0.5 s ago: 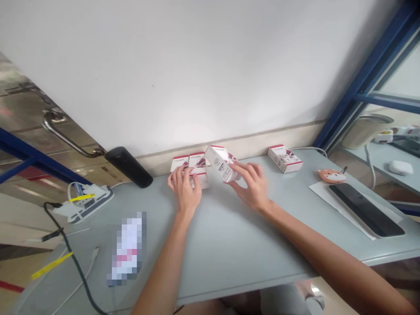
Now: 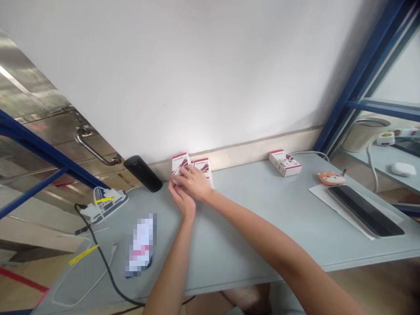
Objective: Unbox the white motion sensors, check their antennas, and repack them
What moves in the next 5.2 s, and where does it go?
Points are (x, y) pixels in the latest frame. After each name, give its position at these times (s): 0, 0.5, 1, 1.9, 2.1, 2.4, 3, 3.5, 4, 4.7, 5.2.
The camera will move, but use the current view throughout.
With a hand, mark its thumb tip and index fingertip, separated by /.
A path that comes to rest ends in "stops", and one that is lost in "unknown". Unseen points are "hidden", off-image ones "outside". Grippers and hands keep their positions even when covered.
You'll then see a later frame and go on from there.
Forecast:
red and white sensor box: (180, 168) (182, 167) (181, 168) (218, 172) (243, 180) (250, 189) (240, 193) stops
left hand: (176, 186)/(173, 179) (182, 179)/(174, 174) (185, 184)/(171, 177) (209, 176)/(209, 169) (231, 178)/(234, 176) (253, 203)/(237, 178) (242, 199)/(240, 188) (245, 199)/(226, 185) (244, 199)/(224, 185) (246, 201)/(228, 189) (245, 201)/(230, 190)
right hand: (179, 183)/(172, 178) (275, 154)/(276, 145) (278, 161)/(288, 150) (255, 169)/(253, 153) (251, 168)/(245, 163) (251, 173)/(249, 180) (279, 153)/(278, 148) (284, 160)/(287, 156) (286, 160)/(287, 157) (237, 187)/(230, 178) (245, 192)/(234, 192)

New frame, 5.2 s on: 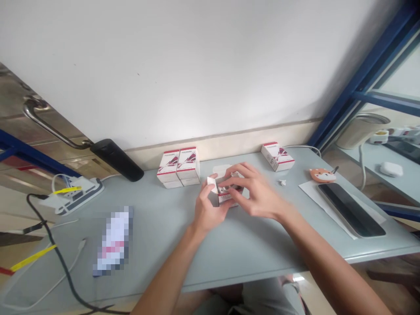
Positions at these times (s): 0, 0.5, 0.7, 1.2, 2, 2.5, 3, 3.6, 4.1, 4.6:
red and white sensor box: (226, 191) (227, 190) (227, 188) (226, 189) (225, 189) (226, 192) (225, 189) (227, 192) (206, 182) (174, 172)
small white ball-joint piece: (283, 183) (281, 184) (281, 184) (280, 185) (228, 184) hidden hidden hidden hidden hidden
left hand: (231, 198)/(215, 187) (230, 196)/(224, 183) (230, 196)/(224, 182) (230, 196)/(223, 183) (231, 197)/(224, 184) (232, 199)/(212, 182) (229, 196)/(216, 182) (230, 196)/(213, 176) (206, 184)/(187, 177) unknown
right hand: (231, 191)/(219, 190) (269, 175)/(267, 169) (275, 186)/(272, 178) (279, 186)/(279, 185) (235, 183)/(233, 186) (233, 186)/(237, 190) (229, 175)/(228, 161) (229, 184)/(233, 187) (218, 198)/(216, 168) (193, 193)/(180, 185)

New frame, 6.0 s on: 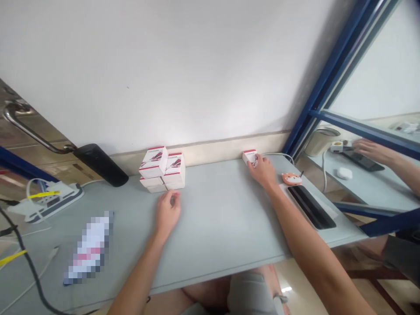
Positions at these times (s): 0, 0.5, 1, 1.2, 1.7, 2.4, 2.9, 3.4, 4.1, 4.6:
red and white sensor box: (251, 159) (225, 164) (219, 171) (222, 173) (233, 188) (211, 179) (215, 178) (214, 173) (215, 175) (218, 175)
left hand: (176, 200)/(179, 196) (180, 197)/(181, 192) (215, 179)/(207, 167) (214, 185)/(211, 172) (215, 196)/(231, 190) (216, 185)/(212, 184) (218, 188)/(216, 172) (218, 186)/(215, 174) (217, 187)/(214, 175) (220, 187)/(218, 180)
right hand: (249, 162)/(256, 155) (233, 163)/(229, 162) (223, 169)/(216, 167) (223, 172)/(224, 171) (233, 160)/(235, 179) (225, 177)/(227, 164) (231, 175)/(228, 168) (232, 176)/(221, 169) (233, 169)/(235, 170) (233, 174)/(234, 175)

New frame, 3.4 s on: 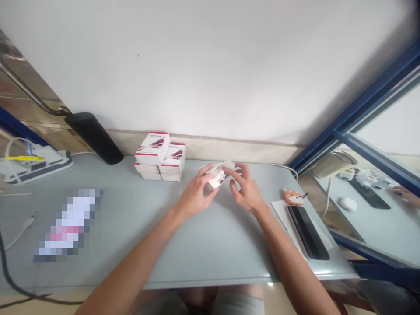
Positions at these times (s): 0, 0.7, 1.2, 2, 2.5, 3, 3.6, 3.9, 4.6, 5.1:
red and white sensor box: (217, 176) (217, 177) (220, 178) (216, 179) (207, 172) (211, 174) (216, 180) (215, 178) (216, 179) (220, 179)
white mounting bracket: hidden hidden hidden (227, 179) (241, 174) stops
left hand: (216, 190)/(217, 178) (216, 191)/(216, 178) (218, 191)/(219, 183) (218, 192)/(220, 182) (209, 182)/(202, 169) (212, 186)/(208, 171) (216, 190)/(223, 183) (217, 190)/(223, 181) (212, 188)/(221, 180) (213, 188)/(222, 179)
right hand: (233, 182)/(224, 172) (238, 175)/(239, 176) (234, 178)/(234, 179) (231, 181)/(230, 180) (243, 173)/(242, 178) (250, 175)/(248, 170) (235, 177)/(231, 171) (228, 178)/(227, 175) (231, 179)/(228, 180) (238, 172)/(235, 175)

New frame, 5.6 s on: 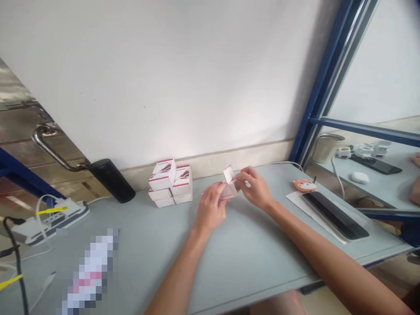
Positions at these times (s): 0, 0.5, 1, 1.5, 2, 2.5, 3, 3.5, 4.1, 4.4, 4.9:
red and white sensor box: (226, 187) (222, 188) (216, 183) (222, 181) (215, 180) stops
white motion sensor with antenna: hidden (240, 180) (257, 170) (259, 169) (235, 178) (221, 186) (222, 190) (218, 189) (219, 192) (219, 193) (223, 197)
clear plastic bag: hidden (245, 177) (258, 170) (259, 169) (238, 178) (227, 184) (237, 181) (272, 161) (248, 173) stops
left hand: (223, 197)/(227, 184) (224, 196)/(228, 183) (218, 194)/(217, 183) (209, 204)/(222, 184) (221, 192)/(216, 179) (208, 187)/(218, 186) (211, 187)/(220, 185) (210, 188)/(214, 186) (211, 188)/(215, 186) (213, 188)/(218, 187) (215, 195)/(222, 192)
right hand: (238, 180)/(234, 178) (257, 169)/(254, 167) (256, 172)/(259, 170) (255, 174)/(257, 167) (242, 180)/(241, 176) (233, 180)/(232, 174) (232, 182)/(233, 178) (261, 160)/(267, 155) (246, 177)/(243, 165) (237, 179)/(231, 180) (233, 182)/(238, 196)

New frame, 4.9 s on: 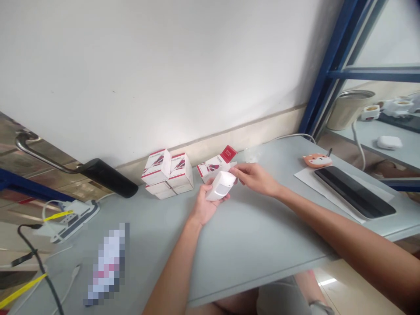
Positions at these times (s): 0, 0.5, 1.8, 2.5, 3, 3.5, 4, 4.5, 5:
white motion sensor with antenna: (221, 186) (220, 189) (225, 194) (236, 198) (228, 198) (231, 201) (223, 190) (221, 194) (232, 168)
left hand: (212, 184)/(221, 179) (210, 185)/(225, 186) (213, 194)/(224, 195) (235, 206)/(232, 196) (224, 202)/(224, 194) (226, 200)/(227, 195) (218, 190)/(219, 181) (216, 189)/(221, 183) (213, 161)/(226, 167)
right hand: (230, 169)/(238, 183) (244, 149)/(242, 162) (304, 115)/(295, 128) (298, 126)/(299, 140) (243, 160)/(253, 168) (227, 178)/(235, 186) (219, 192)/(214, 176) (225, 182)/(216, 174) (247, 150)/(241, 159)

